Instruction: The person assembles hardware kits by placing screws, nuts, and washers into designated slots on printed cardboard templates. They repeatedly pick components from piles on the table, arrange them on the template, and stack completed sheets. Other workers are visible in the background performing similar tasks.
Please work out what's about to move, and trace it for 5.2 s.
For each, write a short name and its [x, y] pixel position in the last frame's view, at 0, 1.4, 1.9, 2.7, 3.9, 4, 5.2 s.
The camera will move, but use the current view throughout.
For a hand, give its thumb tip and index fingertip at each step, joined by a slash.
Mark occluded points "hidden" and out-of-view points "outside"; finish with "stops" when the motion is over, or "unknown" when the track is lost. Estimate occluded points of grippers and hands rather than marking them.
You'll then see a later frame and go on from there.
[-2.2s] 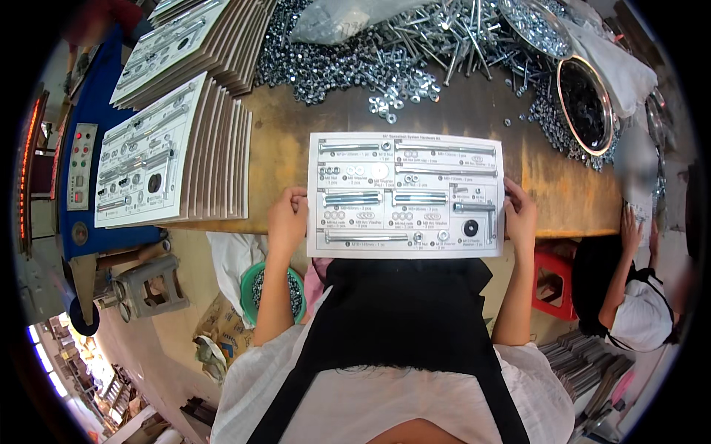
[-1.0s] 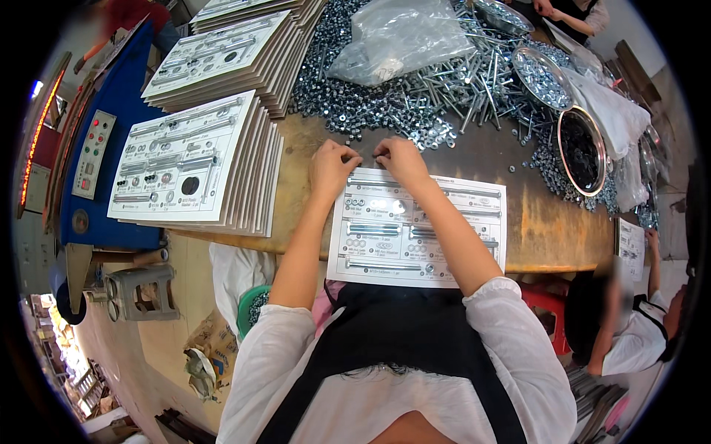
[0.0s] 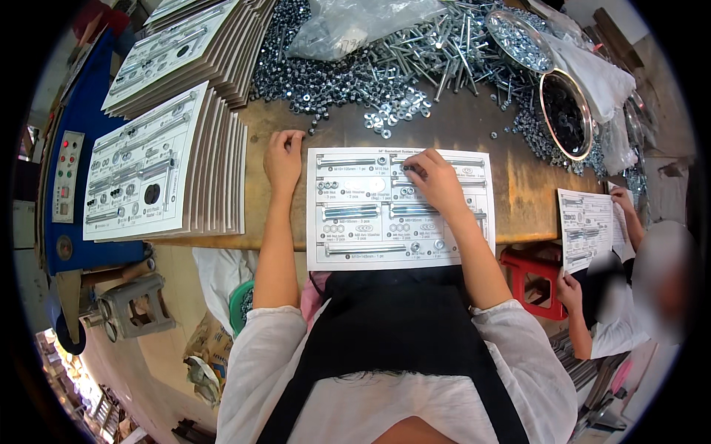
small bunch of steel lock nuts: hidden [322, 130] [400, 227] stops
left hand: [299, 134]/[300, 135] [317, 137]/[311, 131] [391, 234]/[391, 224] [317, 121]/[310, 121] [322, 230]/[320, 219] [323, 233]/[321, 223] [327, 256]/[323, 246]
right hand: [408, 173]/[409, 165] [334, 130]/[334, 121] [405, 235]/[407, 223] [345, 108]/[345, 102] [343, 227]/[343, 217] [343, 230]/[343, 220] [404, 251]/[405, 244]

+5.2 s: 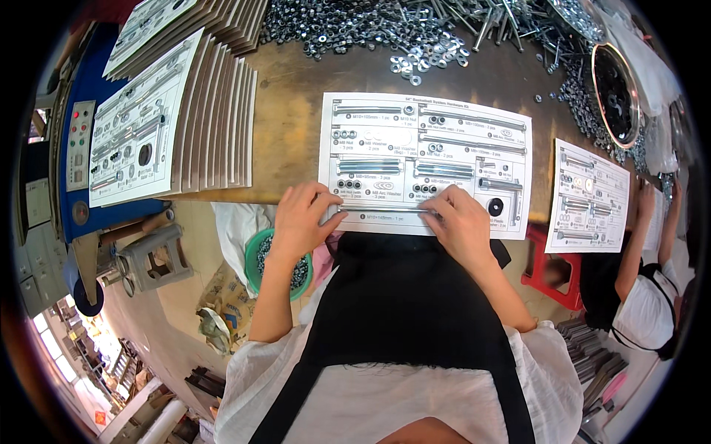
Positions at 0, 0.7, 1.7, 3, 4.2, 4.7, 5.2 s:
small bunch of silver washers: hidden [414, 69] [464, 171] hidden [456, 193] stops
small bunch of silver washers: hidden hidden hidden [420, 67] [421, 102] [426, 115] [424, 147]
left hand: [342, 214]/[337, 202] [403, 74]/[402, 68] [456, 177]/[460, 163] [417, 68]/[406, 64] [418, 114]/[420, 98] [426, 129]/[427, 105] [412, 158]/[420, 136]
right hand: [427, 216]/[429, 208] [422, 80]/[424, 75] [486, 144]/[485, 131] [430, 70]/[437, 70] [425, 105]/[421, 106] [438, 117]/[430, 116] [428, 141]/[428, 148]

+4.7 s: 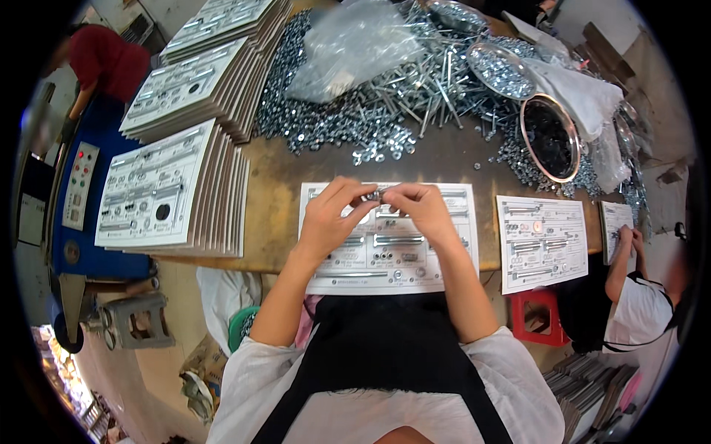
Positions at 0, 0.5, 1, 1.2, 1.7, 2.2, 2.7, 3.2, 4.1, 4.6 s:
small bunch of silver washers: [374, 195] [375, 219] [348, 254] stops
small bunch of silver washers: hidden hidden hidden hidden [368, 154] [398, 168] [433, 185] [435, 198] hidden hidden
left hand: [374, 205]/[373, 188] [366, 228]/[370, 212] [348, 259]/[348, 249] [351, 261]/[349, 251] [358, 161]/[349, 160] [394, 167]/[395, 162] [424, 193]/[429, 183] [439, 209]/[439, 199] [280, 240]/[276, 240] [299, 283]/[295, 258]
right hand: [385, 196]/[380, 196] [378, 215]/[380, 221] [389, 190]/[383, 206] [404, 188]/[394, 199] [381, 160]/[384, 153] [404, 173]/[402, 165] [433, 195]/[431, 180] [469, 191]/[463, 179] [473, 228]/[477, 215] [472, 224]/[470, 216]

